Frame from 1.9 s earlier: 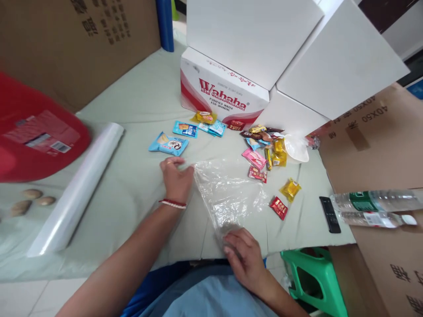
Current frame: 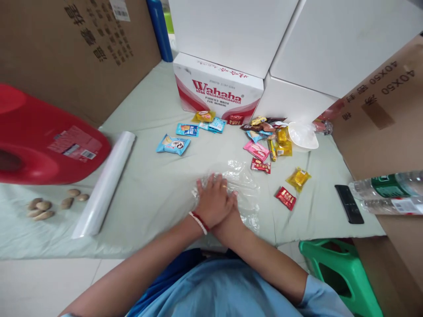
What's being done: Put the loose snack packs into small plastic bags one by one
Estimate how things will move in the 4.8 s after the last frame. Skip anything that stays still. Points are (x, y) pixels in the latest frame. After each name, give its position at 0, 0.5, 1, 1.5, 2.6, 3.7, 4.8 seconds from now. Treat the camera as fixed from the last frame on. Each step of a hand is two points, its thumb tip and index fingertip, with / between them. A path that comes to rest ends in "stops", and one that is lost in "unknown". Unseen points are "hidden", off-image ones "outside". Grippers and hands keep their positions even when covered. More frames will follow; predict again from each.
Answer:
clear plastic wrap sheet: (235, 194) (227, 191) (226, 193) (228, 200) (220, 199) stops
pink snack pack: (256, 151) (256, 151) (256, 151) (256, 151) (256, 151) (218, 191) (217, 191)
red and white snack pack: (261, 166) (261, 166) (261, 166) (261, 166) (261, 166) (261, 166) (218, 190)
left hand: (239, 196)/(236, 185) (199, 189)/(207, 173) (198, 194)/(207, 173) (192, 187)/(206, 169) (208, 188)/(210, 173) (204, 188)/(203, 171) (203, 188)/(201, 170)

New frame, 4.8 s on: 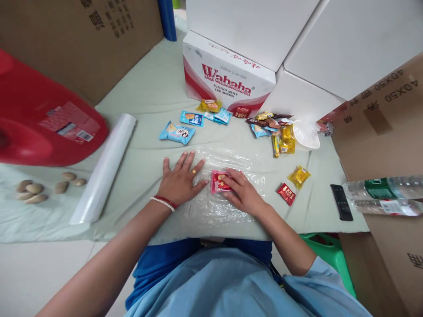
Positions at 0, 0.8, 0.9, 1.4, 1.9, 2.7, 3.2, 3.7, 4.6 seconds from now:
clear plastic wrap sheet: (223, 192) (228, 189) (228, 188) (222, 176) (226, 176) (223, 180) (222, 181) (226, 183) (233, 178)
pink snack pack: (222, 182) (225, 185) (225, 185) (225, 185) (226, 185) (220, 181) (221, 181) (225, 183) (233, 178)
red and white snack pack: (223, 181) (226, 185) (226, 185) (226, 185) (229, 184) (224, 180) (222, 182) (230, 186) (232, 176)
left hand: (206, 179)/(205, 161) (193, 227)/(195, 211) (188, 213)/(192, 210) (174, 169)/(171, 166) (225, 186)/(230, 178) (209, 191)/(218, 185) (207, 189)/(213, 176) (219, 188)/(225, 182) (229, 180)/(229, 175)
right hand: (225, 193)/(220, 176) (257, 214)/(251, 212) (259, 205)/(254, 204) (251, 176)/(251, 179) (232, 160)/(234, 155) (227, 192)/(217, 185) (227, 194)/(221, 176) (231, 193)/(228, 175) (241, 188)/(236, 176)

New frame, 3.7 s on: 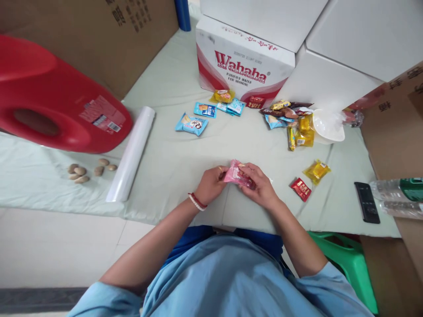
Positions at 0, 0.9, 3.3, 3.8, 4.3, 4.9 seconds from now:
clear plastic wrap sheet: (237, 174) (243, 169) hidden (347, 113) stops
pink snack pack: (236, 174) (243, 169) hidden (347, 113) stops
red and white snack pack: (241, 177) (243, 167) hidden hidden hidden hidden
clear plastic wrap sheet: hidden hidden (348, 108) (238, 159) (231, 155) (241, 156)
left hand: (229, 178)/(235, 173) (240, 170)/(240, 166) (197, 190)/(205, 180) (236, 159)/(232, 161) (227, 151)/(222, 155) (222, 150)/(215, 151)
right hand: (242, 185)/(239, 167) (251, 180)/(247, 168) (348, 109)/(356, 113) (242, 158)/(244, 162) (239, 167)/(247, 144) (258, 153)/(261, 157)

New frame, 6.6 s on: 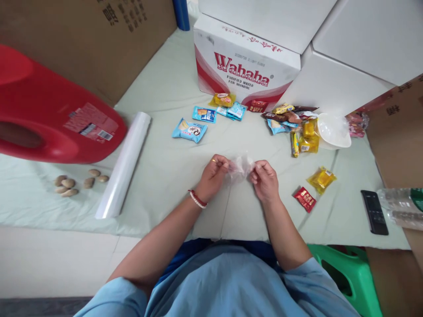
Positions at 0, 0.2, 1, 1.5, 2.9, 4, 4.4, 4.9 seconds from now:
clear plastic wrap sheet: (240, 167) (232, 165) (232, 175) (227, 174) (251, 162) (252, 177) (253, 179) (254, 184)
left hand: (232, 164)/(229, 167) (227, 161)/(222, 164) (217, 157)/(211, 161) (219, 154)/(211, 159) (207, 179)/(208, 180) (220, 183)/(220, 182) (220, 175)/(215, 185) (221, 185)/(219, 183)
right hand: (252, 167)/(253, 170) (260, 166)/(254, 166) (245, 169)/(248, 165) (233, 184)/(238, 170) (235, 175)/(234, 168) (243, 184)/(239, 183) (224, 188)/(219, 186) (225, 187)/(222, 188)

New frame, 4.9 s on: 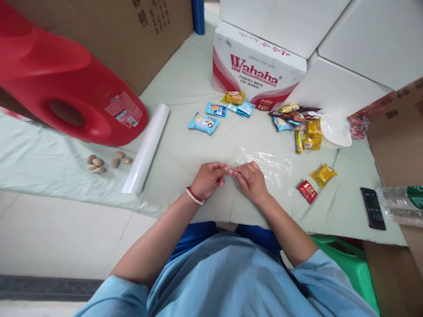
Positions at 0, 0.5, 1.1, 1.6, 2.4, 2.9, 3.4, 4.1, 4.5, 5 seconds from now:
clear plastic wrap sheet: (261, 171) (257, 171) (245, 161) (254, 155) (248, 159) (258, 168) (254, 175) (252, 174) (248, 170) (246, 173)
large light blue snack pack: (204, 123) (204, 123) (203, 123) (196, 110) stops
left hand: (233, 169)/(229, 169) (229, 168)/(224, 168) (214, 137)/(214, 136) (231, 160)/(254, 151) (217, 171)/(222, 173) (221, 177)/(225, 181) (207, 198)/(216, 197) (245, 163)/(248, 157) (242, 168)/(245, 155) (242, 168)/(243, 154)
right hand: (235, 172)/(231, 174) (252, 161)/(250, 164) (279, 146)/(282, 149) (276, 145)/(278, 146) (276, 189)/(268, 188) (287, 204)/(280, 199) (225, 194)/(220, 179) (221, 211)/(216, 195) (273, 170)/(264, 169) (280, 118)/(284, 113)

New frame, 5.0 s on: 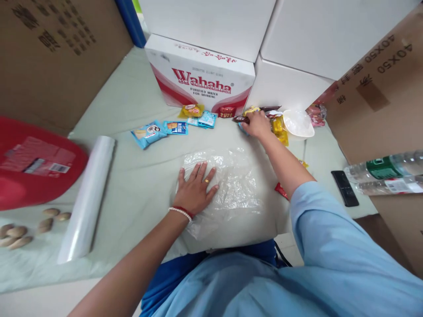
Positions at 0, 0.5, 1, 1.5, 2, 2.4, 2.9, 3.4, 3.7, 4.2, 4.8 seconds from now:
clear plastic wrap sheet: (221, 189) (219, 193) (213, 197) (211, 194) (217, 192) (217, 195) (213, 193) (212, 194) (213, 194) (222, 197) (220, 184)
brown chocolate snack pack: (243, 119) (220, 178) (222, 183) (217, 187) (219, 189) stops
brown chocolate snack pack: (272, 109) (272, 109) (272, 109) (272, 109) (254, 126) (236, 143) (214, 186) (209, 189) (214, 188) (222, 194) (222, 194)
left hand: (216, 186)/(215, 170) (216, 187)/(215, 171) (201, 186)/(200, 170) (196, 184)/(200, 169) (198, 185)/(200, 169) (198, 185)/(201, 170) (199, 184)/(201, 169) (197, 185)/(200, 169) (195, 183)/(195, 167) (193, 247)/(195, 233) (180, 191)/(180, 191)
right hand: (244, 124)/(247, 118) (226, 181)/(221, 174) (232, 190)/(225, 182) (227, 187)/(220, 180) unknown

